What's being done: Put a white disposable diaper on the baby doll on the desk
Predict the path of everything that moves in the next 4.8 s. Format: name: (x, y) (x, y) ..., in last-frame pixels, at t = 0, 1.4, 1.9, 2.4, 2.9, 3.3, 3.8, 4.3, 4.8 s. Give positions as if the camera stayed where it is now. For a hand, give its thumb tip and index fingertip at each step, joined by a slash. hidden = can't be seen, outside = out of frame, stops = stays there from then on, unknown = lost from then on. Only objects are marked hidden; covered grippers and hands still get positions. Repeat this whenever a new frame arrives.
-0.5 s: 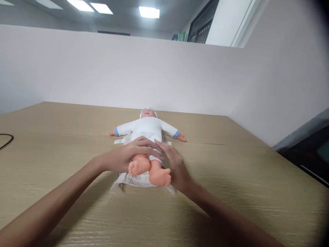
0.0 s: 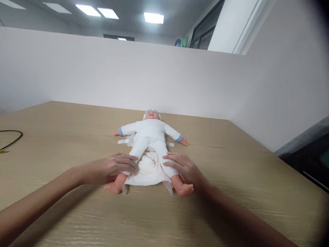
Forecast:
white disposable diaper: (148, 167) (150, 136) (150, 137) (149, 137) (148, 144) (149, 148) (149, 152) (148, 150) (148, 147)
left hand: (122, 174)/(139, 174) (148, 120)/(144, 128) (147, 123)/(139, 129) (144, 125)/(140, 132) (139, 127)/(135, 131) (168, 141)/(165, 140) (167, 148)/(164, 141) (165, 148)/(164, 137) (159, 144)/(165, 137)
right hand: (174, 165)/(165, 166) (161, 126)/(160, 129) (165, 130)/(163, 132) (162, 135)/(156, 128) (172, 152)/(166, 143) (171, 152)/(172, 152) (169, 151)/(176, 156) unknown

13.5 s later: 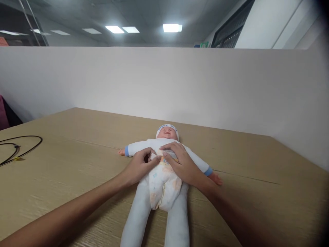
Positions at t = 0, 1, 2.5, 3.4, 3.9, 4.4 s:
white disposable diaper: (163, 181) (162, 181) (162, 172) (162, 173) (161, 176) (161, 176)
left hand: (161, 156)/(154, 162) (154, 150)/(151, 158) (156, 193)/(148, 190) (155, 189)/(148, 185) (157, 193)/(151, 182) (155, 194)/(150, 183)
right hand: (165, 152)/(161, 151) (163, 156)/(160, 149) (166, 198)/(169, 198) (168, 196)/(173, 186) (169, 200)/(174, 192) (168, 200)/(173, 190)

